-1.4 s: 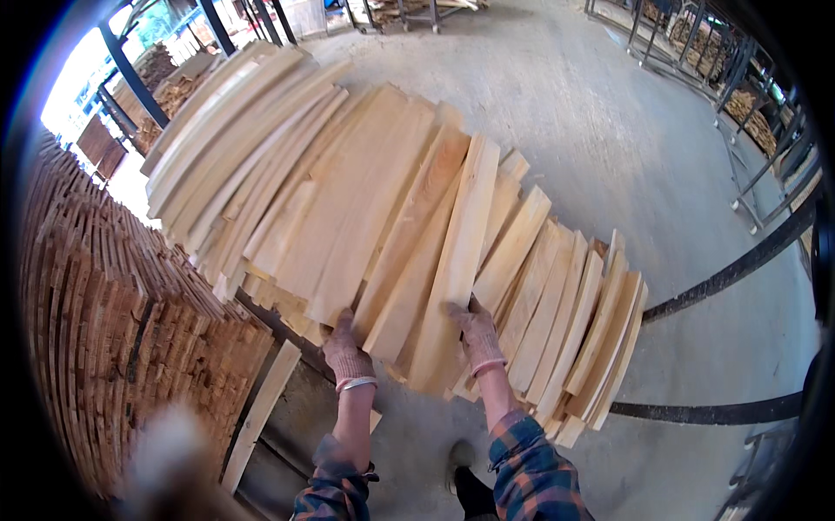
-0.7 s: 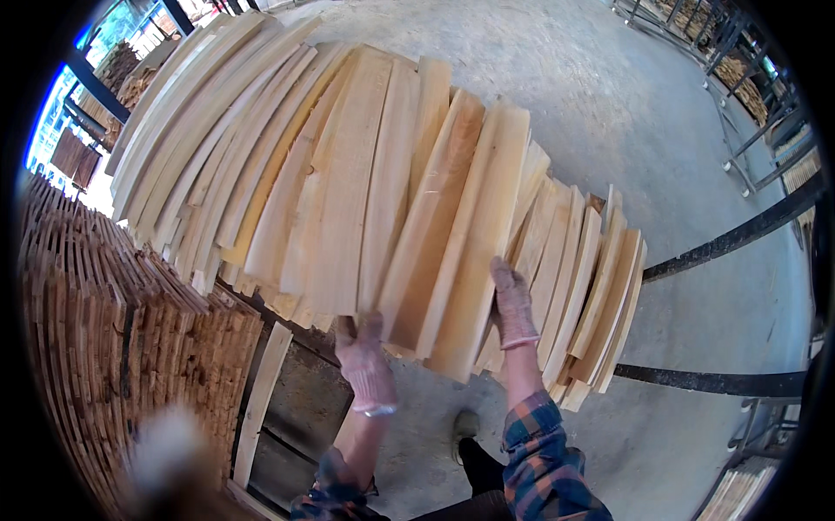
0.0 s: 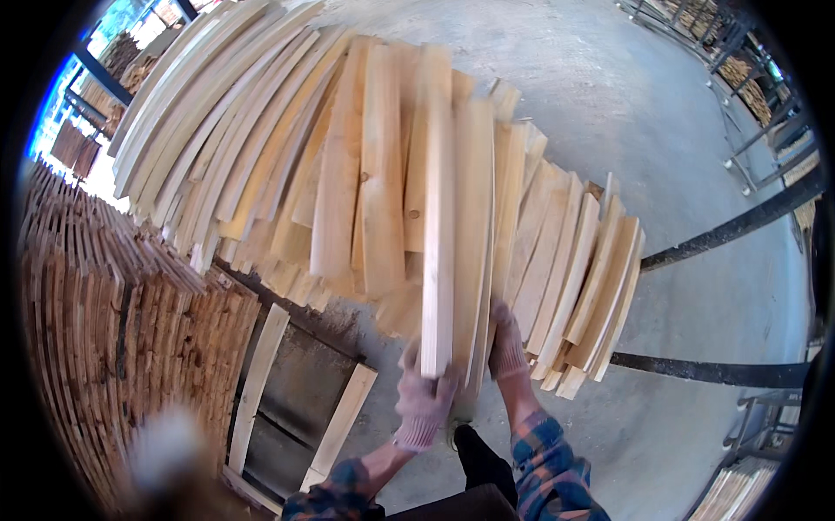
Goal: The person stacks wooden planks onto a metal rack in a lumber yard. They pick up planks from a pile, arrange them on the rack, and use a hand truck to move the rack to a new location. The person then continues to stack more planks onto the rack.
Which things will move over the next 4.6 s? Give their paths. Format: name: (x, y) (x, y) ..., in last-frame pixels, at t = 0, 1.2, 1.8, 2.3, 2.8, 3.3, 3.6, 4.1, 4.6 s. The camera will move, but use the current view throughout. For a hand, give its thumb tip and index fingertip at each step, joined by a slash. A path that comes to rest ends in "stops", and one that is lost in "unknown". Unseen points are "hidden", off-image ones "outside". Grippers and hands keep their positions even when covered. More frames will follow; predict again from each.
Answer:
bundle of pale wooden planks: (459, 234) (466, 490) (414, 480) (383, 480) (285, 476) (276, 477) stops
narrow wooden plank: hidden hidden hidden hidden (247, 474) (260, 457) (253, 460) (252, 449) (252, 449)
left hand: (452, 372)/(437, 357) outside/(445, 512) (394, 487)/(380, 471) (361, 504)/(365, 484) (271, 490)/(272, 479) (273, 479)/(270, 481) (282, 486)/(270, 494) (283, 487)/(268, 490) (282, 493)/(271, 492)
right hand: (498, 299)/(479, 296) outside/(489, 511) (390, 458)/(402, 451) (367, 496)/(380, 473) (277, 466)/(275, 451) (291, 450)/(287, 429) (286, 456)/(275, 432) (283, 470)/(276, 452) (276, 482)/(261, 462)

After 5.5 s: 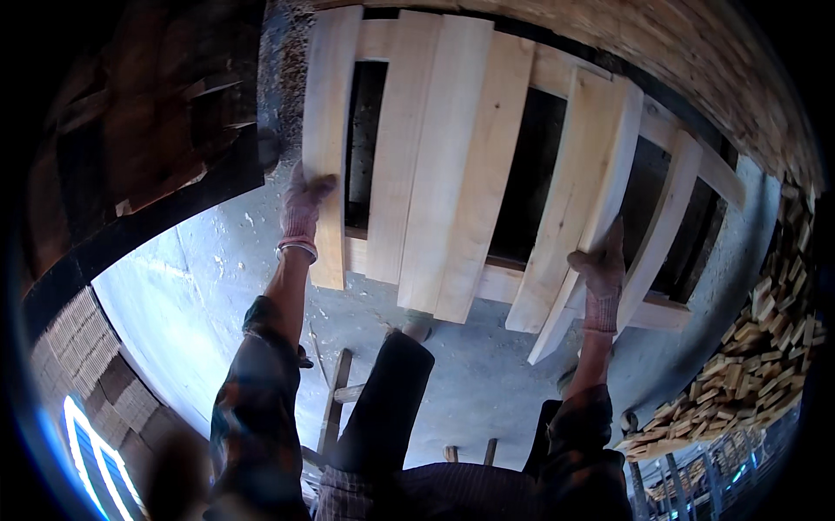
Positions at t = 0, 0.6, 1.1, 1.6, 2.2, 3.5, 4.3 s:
bundle of pale wooden planks: (417, 159) (387, 155) (399, 159) (406, 166) stops
narrow wooden plank: (664, 232) (664, 232) (664, 232) (660, 272) (444, 318) (579, 308) (579, 308)
whitish wooden plank: (603, 219) (518, 202) (540, 184) (533, 188) (552, 186) hidden hidden
left hand: (332, 180)/(318, 157) (327, 180)/(318, 155) (326, 180)/(316, 160) (424, 323)/(432, 287) (391, 274)/(400, 269) (694, 411)/(698, 376) (784, 370)/(785, 350)
right hand: (572, 255)/(606, 212) (500, 225)/(542, 183) (537, 223)/(573, 183) (624, 280)/(659, 244) (531, 247)/(559, 213) (643, 443)/(641, 431) (773, 415)/(770, 407)

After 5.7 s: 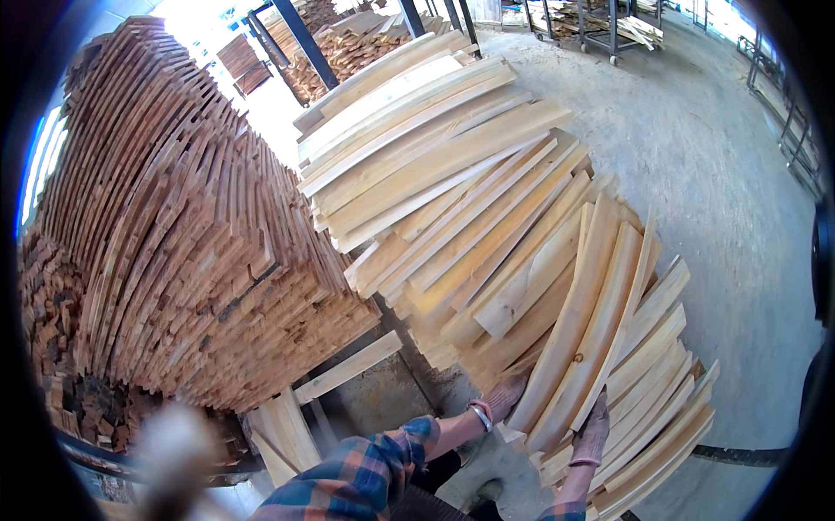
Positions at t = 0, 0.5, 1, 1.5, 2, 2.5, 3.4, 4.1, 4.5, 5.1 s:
bundle of tan wooden planks: (590, 326) (564, 352) (553, 427) (479, 493) (353, 454) (340, 426) (359, 427) stops
thick wooden plank: hidden hidden hidden hidden hidden (345, 421) (354, 423) (397, 408) (384, 415) (367, 423)
left hand: (530, 366)/(530, 376) (503, 401)/(509, 404) (507, 441)/(505, 439) (438, 510)/(447, 499) (334, 479)/(343, 471) (317, 438)/(314, 435) (317, 441)/(300, 431) (337, 455)/(328, 445) (323, 453)/(310, 446) (318, 449)/(298, 443)
right hand: (607, 396)/(603, 384) (544, 436)/(544, 422) (572, 477)/(576, 441) outside/(517, 500) (352, 493)/(379, 461) (361, 438)/(359, 415) (347, 434)/(362, 414) (391, 425)/(405, 396) (382, 431)/(391, 402) (363, 440)/(376, 414)

